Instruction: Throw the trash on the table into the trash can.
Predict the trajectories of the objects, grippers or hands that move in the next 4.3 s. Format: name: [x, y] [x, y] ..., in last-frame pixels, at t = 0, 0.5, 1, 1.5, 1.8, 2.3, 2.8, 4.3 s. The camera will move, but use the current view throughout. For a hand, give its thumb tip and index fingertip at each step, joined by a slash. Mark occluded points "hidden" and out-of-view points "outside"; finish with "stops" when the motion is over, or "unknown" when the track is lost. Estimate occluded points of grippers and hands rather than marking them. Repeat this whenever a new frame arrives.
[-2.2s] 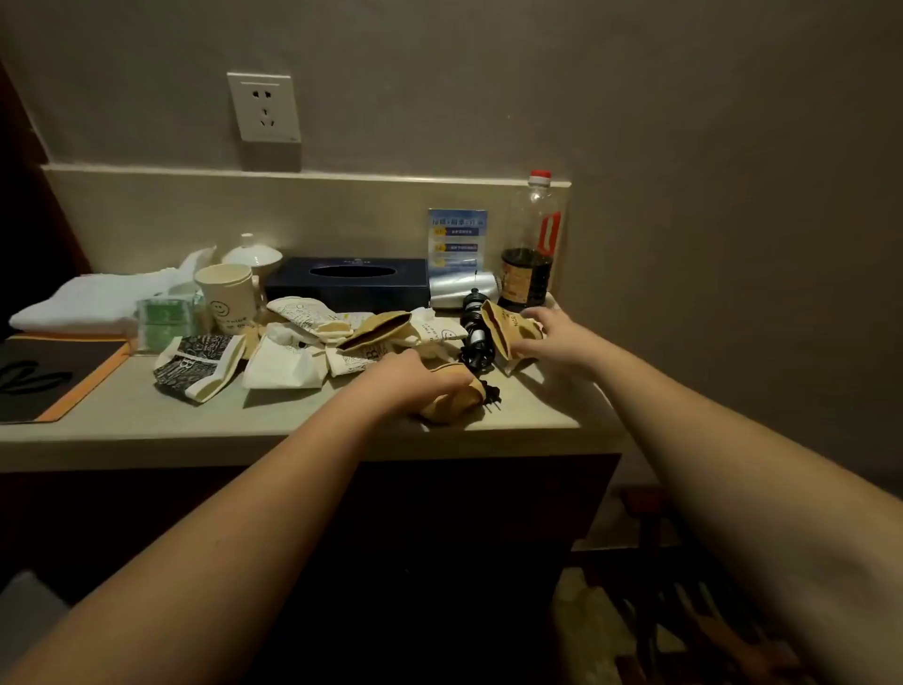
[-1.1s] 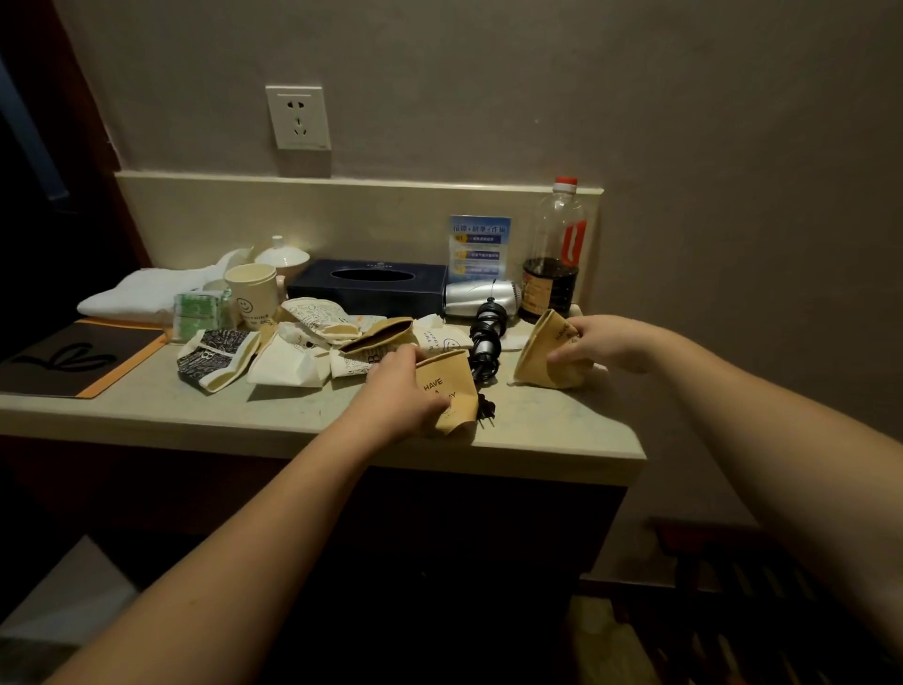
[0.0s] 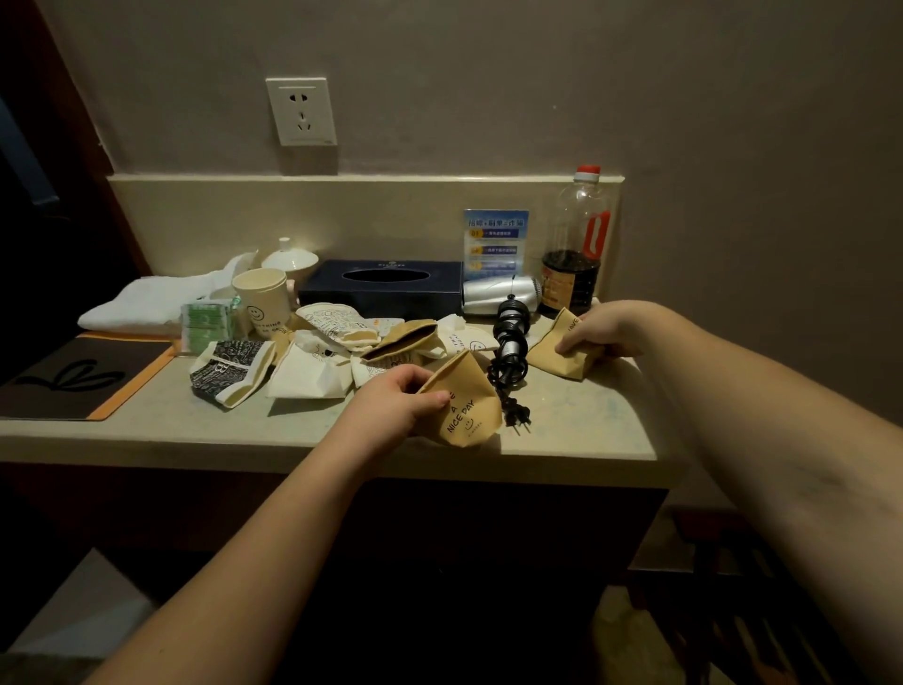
crushed brown paper cup: [463, 401] [451, 394] [608, 500] outside outside outside outside outside
crushed brown paper cup with tissue: [564, 347] [559, 340] [752, 517] outside outside outside outside outside
left hand: [448, 392]/[449, 384] [443, 382]/[447, 376] [567, 472]/[573, 468] outside outside outside outside outside/[599, 684]
right hand: [554, 352]/[571, 343] [559, 341]/[568, 335] [743, 495]/[747, 490] outside outside outside outside outside

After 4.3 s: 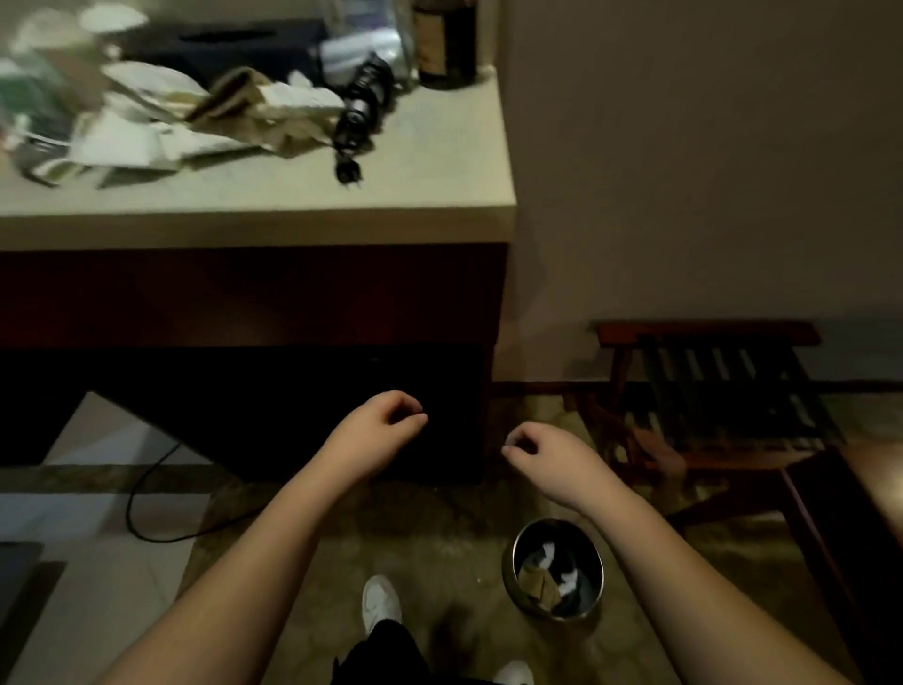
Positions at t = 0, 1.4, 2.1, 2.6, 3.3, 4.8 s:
flattened brown paper cup: [233, 102] [235, 92] [209, 53] [134, 47] [204, 134] [224, 106]
crushed white paper cup with lettering: [299, 99] [292, 101] [281, 74] [299, 101] [312, 158] [316, 95]
left hand: [425, 413]/[426, 403] [233, 116]/[223, 68] [180, 54]/[196, 64] [110, 42]/[124, 43] [184, 111]/[189, 92] [214, 87]/[209, 93]
right hand: [501, 443]/[501, 444] [274, 123]/[264, 60] [269, 87]/[262, 71] [272, 93]/[283, 83] [274, 138]/[320, 127] [274, 81]/[320, 65]

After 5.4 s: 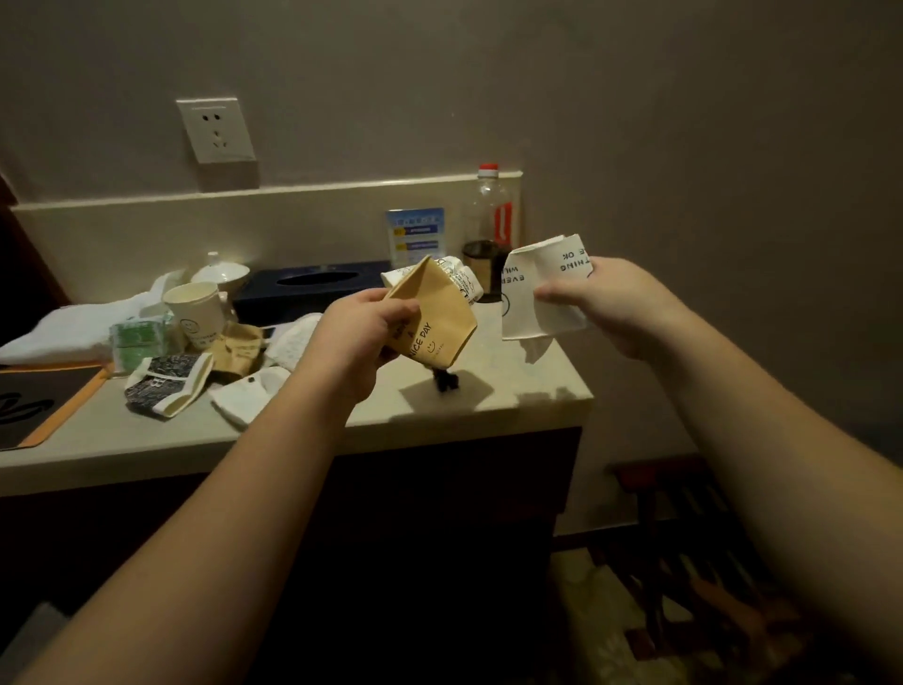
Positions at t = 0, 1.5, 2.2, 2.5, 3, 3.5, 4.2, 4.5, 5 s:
flattened brown paper cup: [430, 315] outside outside outside outside outside outside hidden hidden
crushed white paper cup with lettering: [543, 288] outside outside outside outside outside outside hidden hidden
left hand: [414, 304]/[412, 294] outside outside outside outside outside [527, 613]/[528, 604] [413, 569]/[421, 566] [228, 387]/[234, 386]
right hand: [534, 294]/[536, 288] outside outside outside outside outside [653, 612]/[635, 594] [560, 563]/[544, 551] [382, 382]/[375, 375]

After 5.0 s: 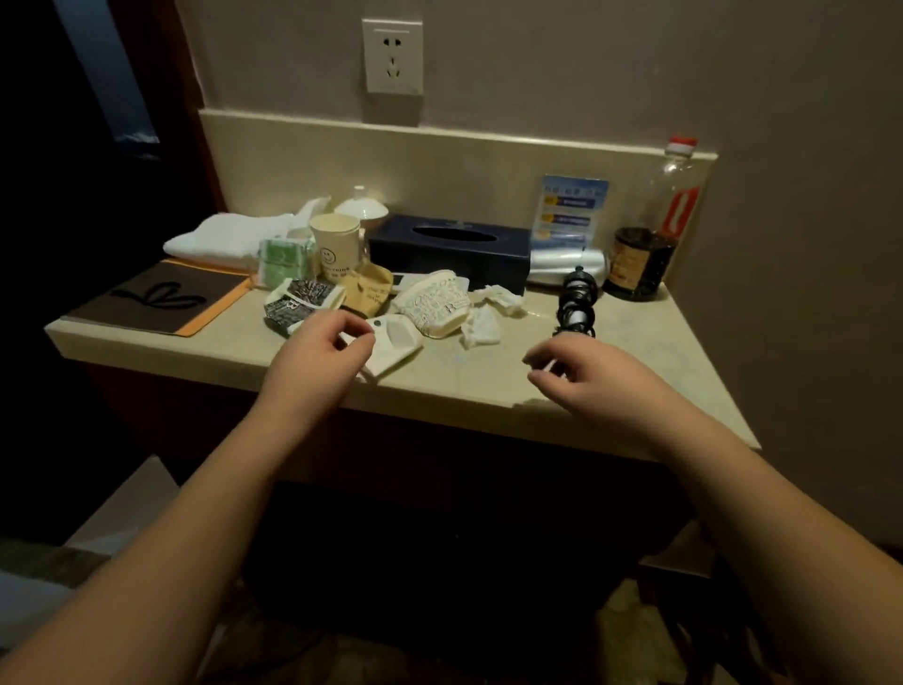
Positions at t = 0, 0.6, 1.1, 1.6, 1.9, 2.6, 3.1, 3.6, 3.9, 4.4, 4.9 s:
crushed plain white paper cup: [388, 343] [392, 345] [390, 337] [440, 296] [455, 311] [458, 311] [453, 302] [491, 257] [607, 338] [796, 631] outside
crushed white paper cup with doodle print: [433, 302] [433, 302] [433, 302] [433, 288] [433, 279] [428, 266] [435, 266] [471, 211] [608, 280] [842, 586] outside
crumpled white tissue: [488, 314] [482, 318] [482, 311] [497, 300] [492, 301] [489, 292] [492, 304] [571, 245] [726, 338] outside outside
left hand: [372, 331]/[376, 332] [391, 346]/[368, 330] [381, 314]/[375, 305] [430, 270]/[425, 270] [439, 289]/[423, 268] [441, 294]/[430, 273] [435, 278]/[429, 257] [470, 231]/[447, 207] [594, 301]/[563, 270] [815, 599]/[778, 560] outside
right hand: [527, 368]/[517, 358] [472, 328]/[484, 312] [484, 305]/[491, 306] [495, 293]/[502, 289] [492, 303]/[502, 300] [489, 304]/[495, 284] [488, 302]/[489, 287] [572, 252]/[577, 232] [748, 350]/[739, 326] outside outside

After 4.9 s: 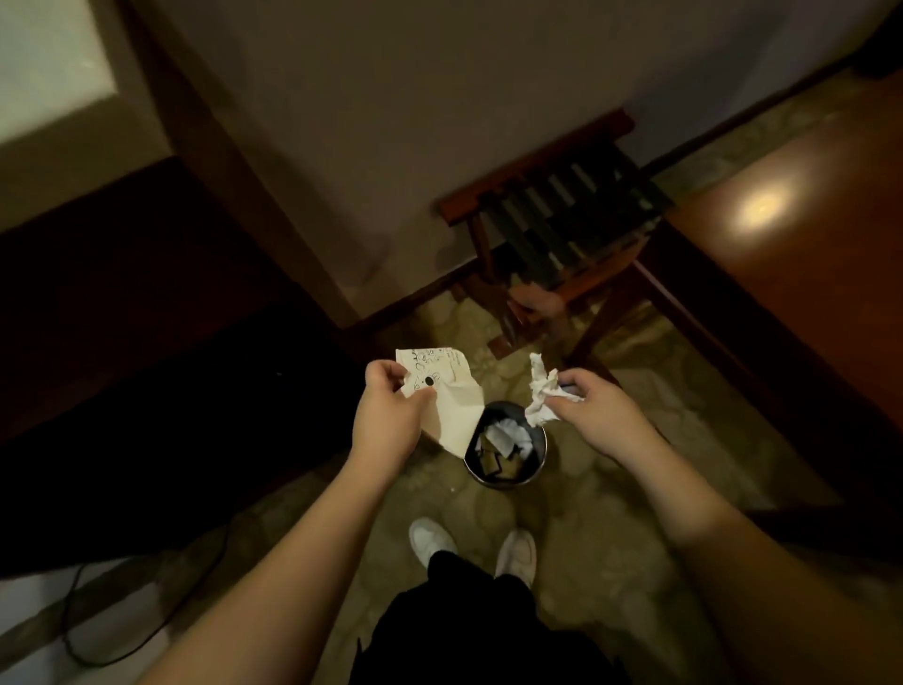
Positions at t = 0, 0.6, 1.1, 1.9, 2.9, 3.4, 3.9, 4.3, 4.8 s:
crushed plain white paper cup: [449, 405] [482, 480] [491, 471] [492, 445] [492, 445] [492, 445] hidden hidden hidden
crushed white paper cup with doodle print: [429, 366] [473, 443] [485, 440] [497, 430] hidden hidden hidden hidden hidden
crumpled white tissue: [545, 393] [535, 477] [531, 467] [516, 444] [516, 444] [516, 444] hidden hidden hidden
left hand: [427, 380]/[404, 368] [468, 452]/[458, 440] [479, 448]/[470, 436] [480, 456]/[471, 445] [291, 432]/[290, 416] outside outside outside outside
right hand: [545, 396]/[545, 386] [537, 470]/[539, 466] [535, 460]/[537, 455] [525, 457]/[535, 452] [416, 398]/[417, 384] [92, 397]/[103, 382] outside outside outside

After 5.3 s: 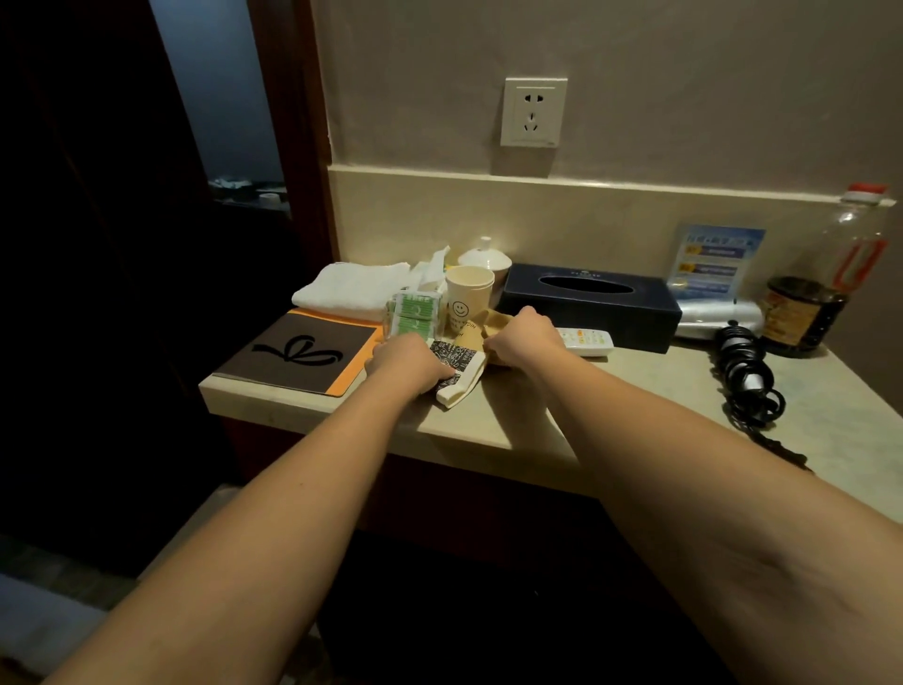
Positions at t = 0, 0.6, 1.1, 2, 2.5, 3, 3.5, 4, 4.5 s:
crushed black-and-white patterned cup: [456, 370] [451, 370] [505, 330] outside outside outside outside outside outside
crumpled brown paper cup: [488, 335] [500, 324] [642, 320] outside outside outside outside outside outside
left hand: [455, 368]/[412, 356] [432, 345]/[413, 336] [488, 314]/[490, 302] outside outside outside outside outside outside
right hand: [487, 342]/[516, 321] [497, 336]/[509, 333] [642, 323]/[640, 311] outside outside outside outside outside outside

